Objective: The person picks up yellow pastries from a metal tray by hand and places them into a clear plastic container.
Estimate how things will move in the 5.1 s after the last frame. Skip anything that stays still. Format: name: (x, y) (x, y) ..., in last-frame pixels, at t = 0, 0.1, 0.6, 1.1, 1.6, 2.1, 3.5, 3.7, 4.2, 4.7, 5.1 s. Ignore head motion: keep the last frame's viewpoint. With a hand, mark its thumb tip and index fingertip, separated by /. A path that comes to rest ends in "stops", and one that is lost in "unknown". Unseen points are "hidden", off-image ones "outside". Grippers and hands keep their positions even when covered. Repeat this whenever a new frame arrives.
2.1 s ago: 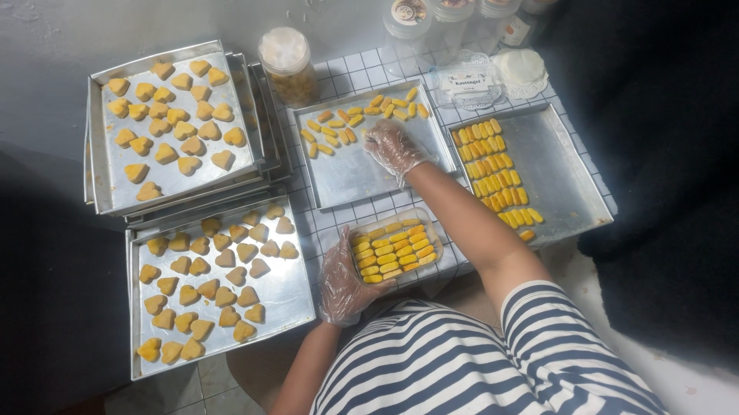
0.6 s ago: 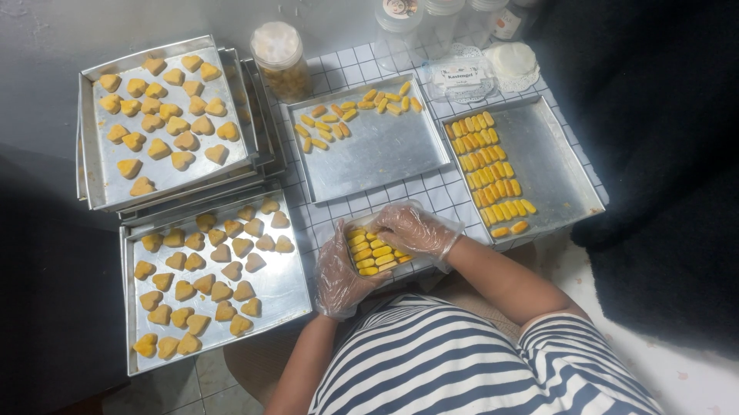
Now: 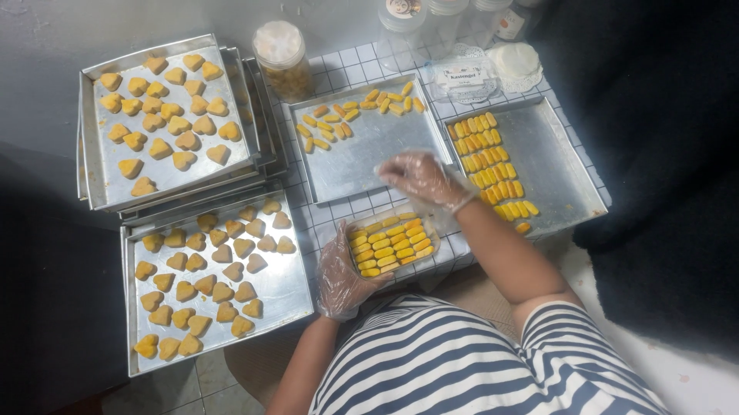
yellow oblong pastry: (396, 108) (396, 108) (395, 115) (394, 133) (392, 153) hidden hidden hidden hidden hidden hidden
yellow oblong pastry: (408, 104) (408, 104) (408, 104) (408, 104) (408, 104) (408, 104) (407, 105) (406, 112) (405, 128) (398, 233) (401, 242)
right hand: (382, 178)/(379, 172) (391, 145)/(388, 132) (393, 120)/(397, 106) (395, 129)/(398, 123) (391, 163)/(391, 158) (383, 239)/(384, 226) (404, 129)/(397, 117) (398, 135)/(403, 136) (395, 140)/(403, 136) (395, 234)/(401, 231) (407, 259)/(409, 253)

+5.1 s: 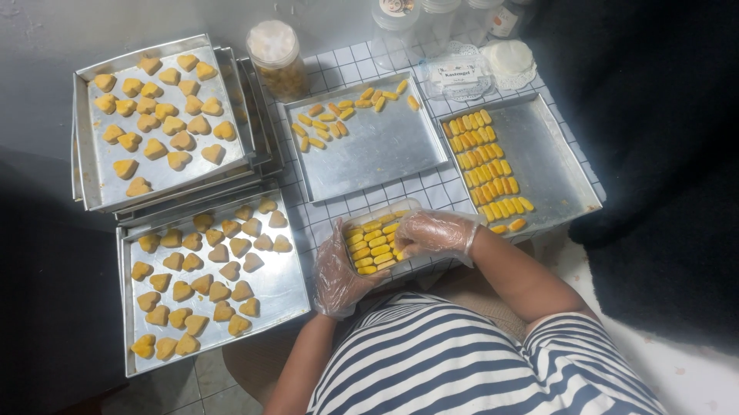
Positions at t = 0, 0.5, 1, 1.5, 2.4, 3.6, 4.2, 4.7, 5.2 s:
yellow oblong pastry: (397, 237) (400, 247) (403, 257) stops
yellow oblong pastry: (379, 104) (379, 104) (379, 104) (378, 103) (382, 107) (387, 221) hidden hidden hidden
right hand: (403, 255)/(405, 249) (403, 255)/(404, 251) (396, 151)/(395, 145) (385, 128)/(380, 99) (382, 127)/(381, 102) (391, 220)/(384, 215) (400, 256)/(396, 251) stops

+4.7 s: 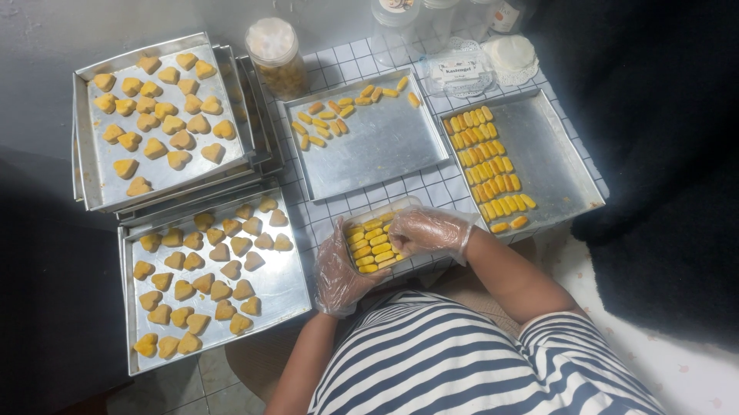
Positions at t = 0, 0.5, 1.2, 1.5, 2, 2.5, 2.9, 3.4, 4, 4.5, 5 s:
yellow oblong pastry: (413, 99) (413, 99) (412, 98) (408, 121) (399, 168) (388, 227) (390, 231) (393, 235) (397, 241) stops
yellow oblong pastry: (402, 83) (402, 83) (402, 83) (402, 83) (402, 83) (402, 83) (402, 83) (402, 83) (402, 83) (400, 83) (407, 102)
right hand: (401, 252)/(398, 248) (404, 251)/(400, 246) (415, 128)/(414, 106) (409, 121)/(406, 101) (405, 132)/(399, 127) (391, 224)/(386, 219) (397, 244)/(392, 237) (395, 241)/(392, 239) (407, 131)/(401, 113) (401, 115)/(398, 83) (405, 118)/(406, 103)

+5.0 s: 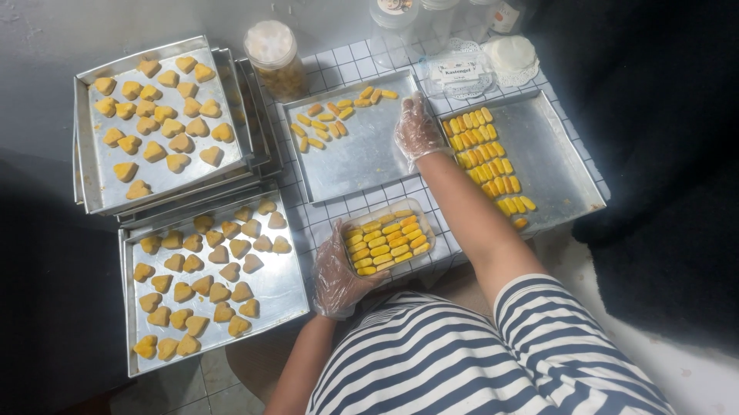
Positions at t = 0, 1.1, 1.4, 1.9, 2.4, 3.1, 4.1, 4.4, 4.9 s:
yellow oblong pastry: (408, 104) (390, 219) (390, 232) (392, 235) stops
yellow oblong pastry: (389, 95) (389, 95) (389, 95) (389, 95) (389, 95) (392, 102) (393, 164) (389, 217) (389, 230)
right hand: (406, 119)/(408, 105) (396, 216)/(389, 210) (396, 235)/(392, 229) (399, 233)/(399, 233) (394, 127)/(392, 100) (393, 123)/(390, 114) (393, 165)/(387, 159) (394, 210)/(389, 207) (392, 230)/(390, 227)

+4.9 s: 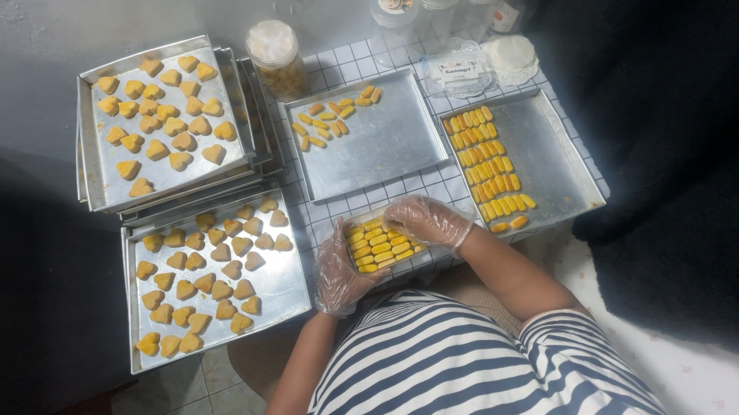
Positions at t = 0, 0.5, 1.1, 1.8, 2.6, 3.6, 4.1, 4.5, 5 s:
yellow oblong pastry: (375, 95) (375, 95) (374, 97) (394, 119) (392, 205) (386, 218) stops
right hand: (394, 226)/(391, 223) (383, 183)/(378, 181) (387, 118)/(375, 97) (396, 123)/(399, 122) (396, 211)/(396, 208) (387, 236)/(388, 224) (386, 210)/(387, 195) (371, 134)/(370, 106) (364, 126)/(366, 105)

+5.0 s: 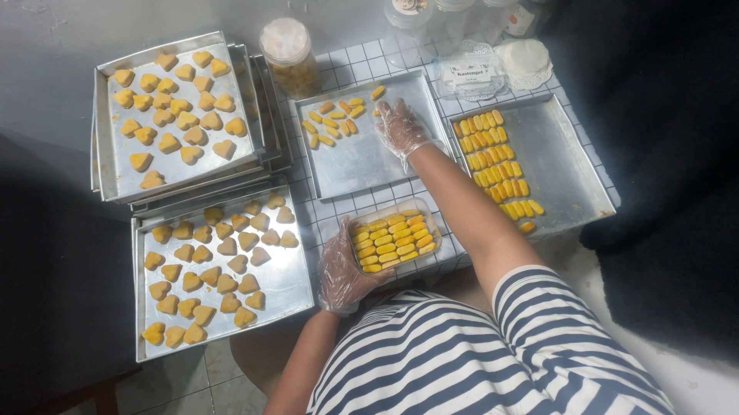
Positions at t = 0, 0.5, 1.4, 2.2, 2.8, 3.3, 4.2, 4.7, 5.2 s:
yellow oblong pastry: (378, 112) (398, 134) (416, 229) (418, 228) (418, 228) (418, 228) hidden hidden hidden
yellow oblong pastry: (379, 92) (379, 92) (379, 92) (379, 92) (376, 96) (397, 115) (423, 226) (415, 223) (415, 223)
right hand: (375, 125)/(378, 105) (397, 138)/(396, 124) (423, 244)/(425, 243) (395, 148)/(392, 132) (395, 121)/(383, 104) (396, 118)/(399, 112) (431, 241)/(433, 232) stops

